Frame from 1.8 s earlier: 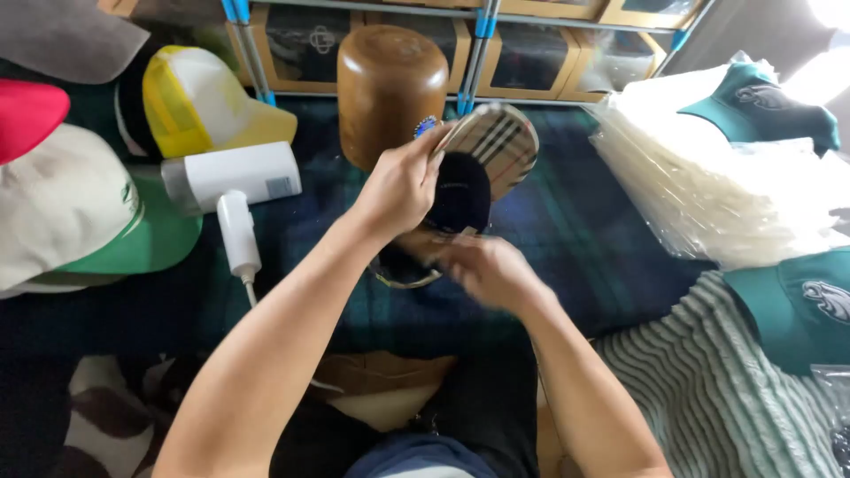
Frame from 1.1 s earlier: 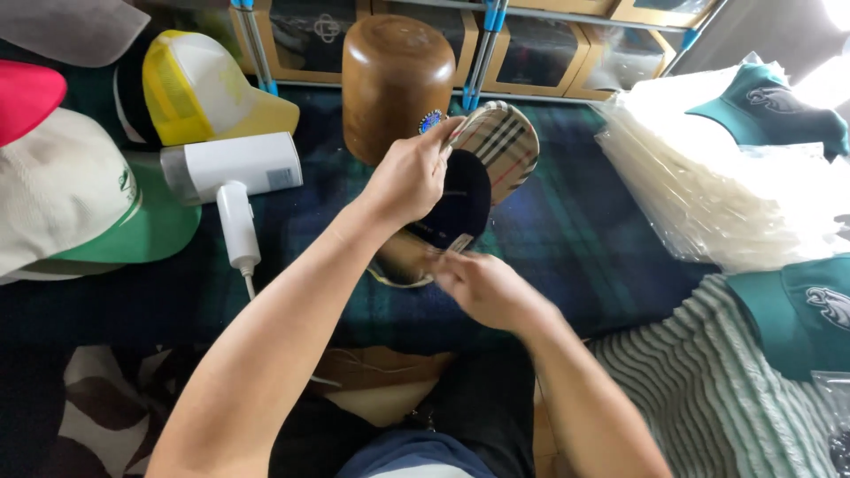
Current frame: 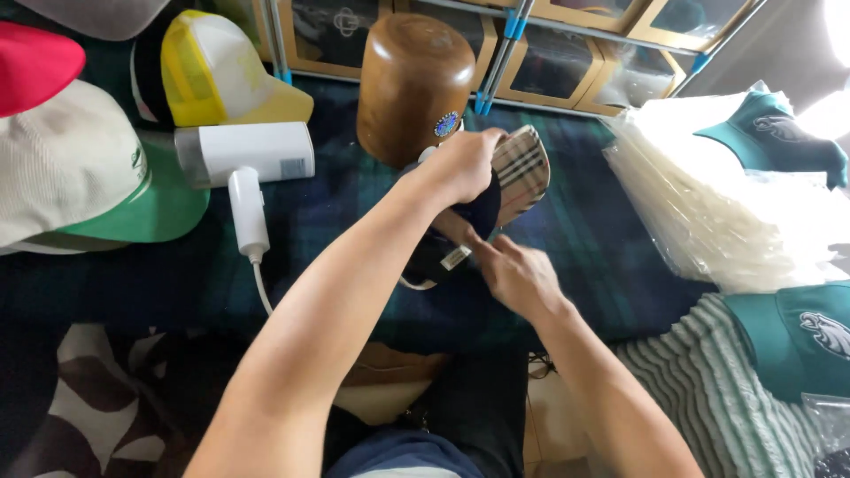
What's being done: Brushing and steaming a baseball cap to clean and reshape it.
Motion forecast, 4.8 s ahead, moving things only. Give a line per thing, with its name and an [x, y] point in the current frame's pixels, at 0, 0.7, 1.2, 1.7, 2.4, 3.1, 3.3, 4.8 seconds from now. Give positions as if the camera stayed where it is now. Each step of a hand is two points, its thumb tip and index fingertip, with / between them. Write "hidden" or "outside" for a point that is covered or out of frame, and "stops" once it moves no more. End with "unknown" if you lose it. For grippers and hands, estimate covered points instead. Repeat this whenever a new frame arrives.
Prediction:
black baseball cap with plaid brim: [481, 202] [479, 196] [471, 203] [484, 204] [450, 193] [448, 205] [450, 202] [429, 218]
wooden cleaning brush: [461, 232] [468, 231] [431, 285] [481, 229] [445, 218] [457, 221] [452, 279] [411, 236]
left hand: [481, 158]/[503, 138] [474, 155]/[496, 134] [457, 170]/[486, 135] [473, 177]/[494, 149] [409, 165]/[410, 134] [412, 169]/[416, 143] [407, 169]/[410, 144] [355, 240]/[350, 217]
right hand: [483, 259]/[466, 235] [481, 259]/[475, 251] [454, 306]/[453, 301] [493, 256]/[494, 234] [462, 242]/[459, 232] [475, 244]/[466, 231] [487, 289]/[472, 288] [430, 268]/[423, 250]

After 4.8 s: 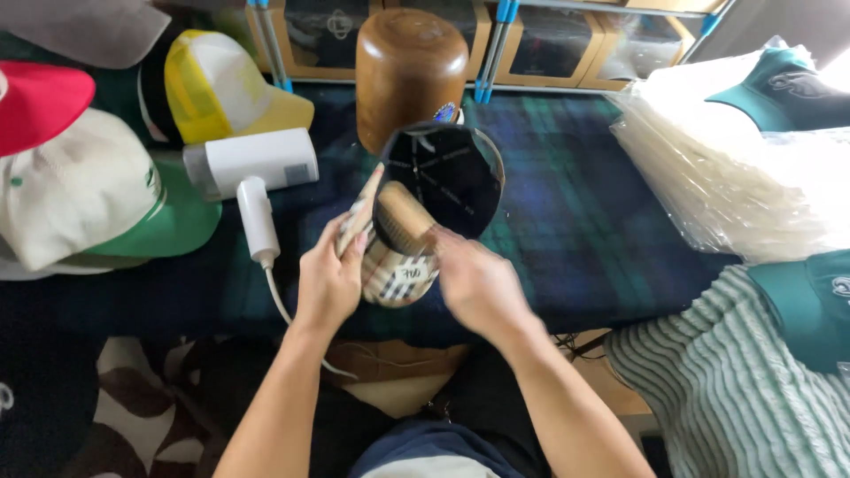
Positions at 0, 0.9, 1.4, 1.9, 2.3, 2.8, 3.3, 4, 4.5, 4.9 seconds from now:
black baseball cap with plaid brim: [432, 206] [413, 219] [418, 218] [418, 216] [445, 194] [436, 204] [421, 202] [414, 207] [419, 211] [410, 204]
wooden cleaning brush: [416, 226] [445, 218] [417, 202] [401, 230] [429, 210] [440, 234] [481, 216] [460, 205] [415, 245] [458, 223]
left hand: [360, 234]/[354, 212] [381, 279]/[359, 286] [378, 276]/[370, 277] [383, 272]/[375, 276] [382, 196]/[379, 186] [395, 189]/[391, 187] [379, 236]/[328, 196] [378, 246]/[364, 220] [366, 242]/[350, 214] [357, 234]/[344, 216]
right hand: [437, 256]/[429, 238] [470, 236]/[472, 233] [437, 226]/[436, 212] [422, 256]/[417, 243] [445, 247]/[441, 218] [457, 263]/[447, 248] [500, 239]/[497, 221] [476, 243]/[470, 227] [432, 277]/[437, 278] [468, 247]/[466, 238]

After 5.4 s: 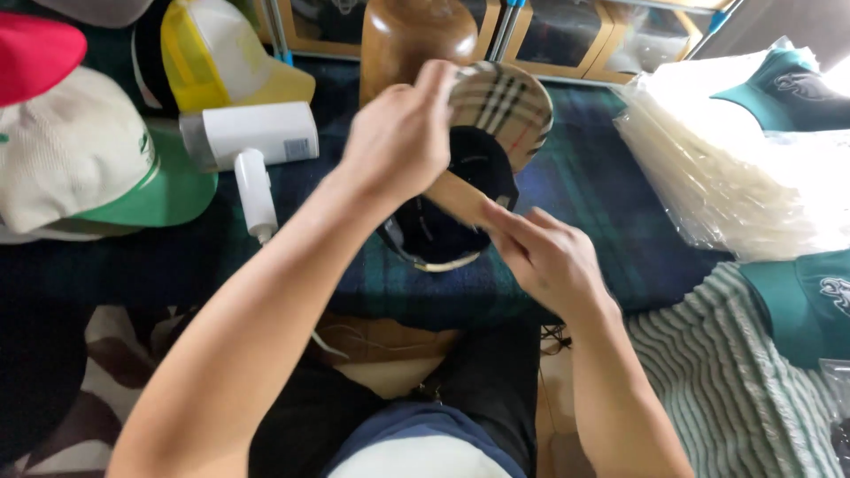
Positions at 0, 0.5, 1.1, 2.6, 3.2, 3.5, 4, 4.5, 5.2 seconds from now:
black baseball cap with plaid brim: [467, 162] [472, 173] [487, 177] [451, 184] [454, 188] [443, 192] [448, 202] [421, 181] [417, 182]
wooden cleaning brush: [467, 204] [463, 200] [487, 183] [487, 156] [456, 123] [484, 124] [440, 172] [491, 190] [562, 212]
left hand: [446, 109]/[451, 79] [450, 136]/[465, 99] [485, 133]/[513, 88] [397, 225]/[384, 203] [408, 233]/[391, 210] [409, 236]/[389, 211] [374, 189]/[373, 175] [382, 224]/[374, 204] [373, 241]/[347, 181]
right hand: [499, 231]/[488, 205] [485, 223]/[471, 194] [509, 208]/[494, 176] [501, 197]/[507, 187] [468, 161]/[480, 142] [489, 159]/[504, 141] [456, 203]/[460, 186] [514, 238]/[518, 213] [568, 227]/[577, 218]

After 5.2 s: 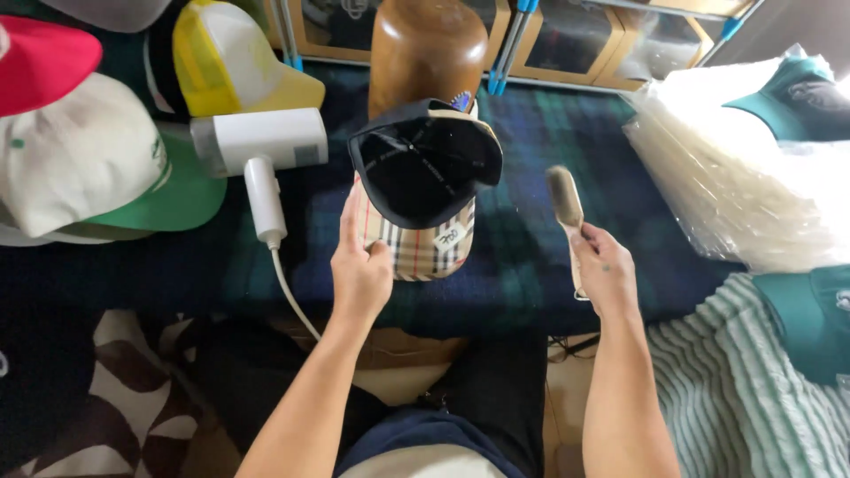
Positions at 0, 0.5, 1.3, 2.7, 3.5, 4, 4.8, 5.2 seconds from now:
black baseball cap with plaid brim: [425, 189] [427, 192] [439, 202] [439, 199] [438, 206] [431, 202] [431, 201] [433, 195]
wooden cleaning brush: [570, 219] [540, 169] stops
white cap insert strip: hidden hidden hidden [556, 68] [442, 210] [429, 214] [455, 192] [462, 182]
left hand: [380, 247]/[355, 187] [392, 237]/[370, 218] [388, 237]/[388, 204] [390, 222]/[382, 198] [408, 174]/[403, 181] [402, 182]/[397, 182] [409, 194]/[397, 184] [412, 193]/[400, 177]
right hand: [576, 235]/[585, 226] [496, 211]/[518, 175] [563, 159]/[553, 167] [555, 111]/[565, 92] [458, 191]/[443, 192] [453, 189]/[453, 193] [393, 238]/[402, 220] [395, 239]/[401, 218]

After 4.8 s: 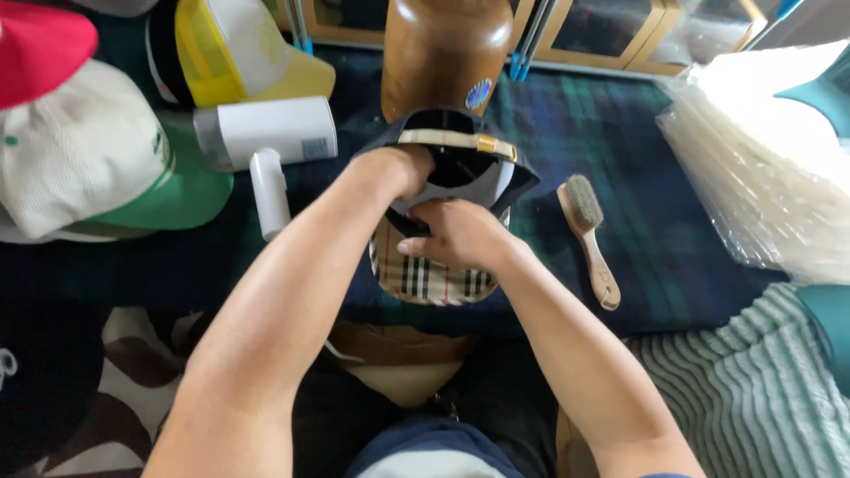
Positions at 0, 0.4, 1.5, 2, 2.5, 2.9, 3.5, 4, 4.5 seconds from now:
white cap insert strip: [471, 190] [480, 180] [441, 214] [450, 208] [463, 214] [465, 212] [464, 209] [439, 218] [441, 218]
left hand: [422, 189]/[410, 177] [425, 191]/[413, 172] [425, 173]/[424, 168] [414, 179]/[405, 174] [432, 218]/[420, 205] [436, 222]/[419, 202] [439, 227]/[418, 204] [418, 222]/[401, 211] [407, 201]/[405, 207]
right hand: [403, 242]/[413, 220] [406, 242]/[412, 218] [466, 195]/[484, 198] [483, 185]/[486, 186] [492, 222]/[500, 216] [495, 223]/[508, 211] [509, 217]/[507, 210] [451, 226]/[470, 207] [453, 227]/[468, 206]

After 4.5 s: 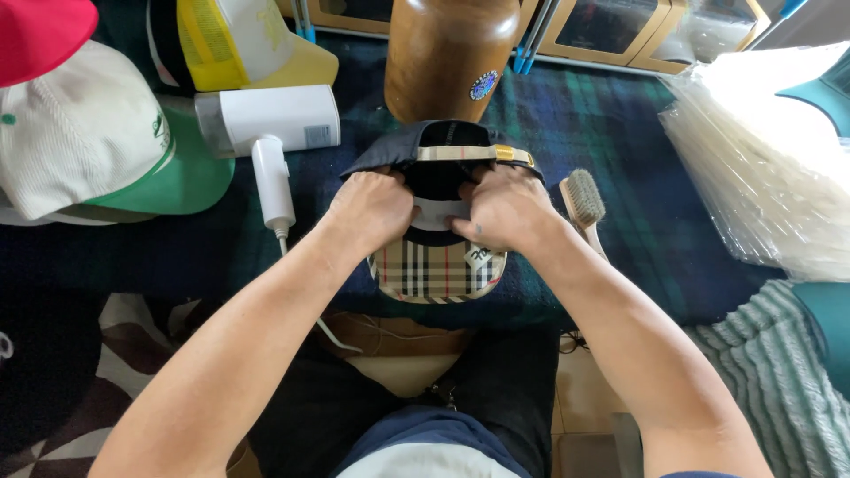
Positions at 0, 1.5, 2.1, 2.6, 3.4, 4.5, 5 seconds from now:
black baseball cap with plaid brim: [438, 210] [474, 78] [456, 20] [453, 38] [473, 77] [452, 134] [452, 138]
left hand: [404, 196]/[402, 202] outside outside outside [369, 2]/outside [384, 192]/[371, 162] [378, 50]/[376, 13]
right hand: [450, 222]/[465, 202] outside outside outside [518, 136]/[511, 127] [516, 191]/[522, 170] [551, 65]/[552, 44]

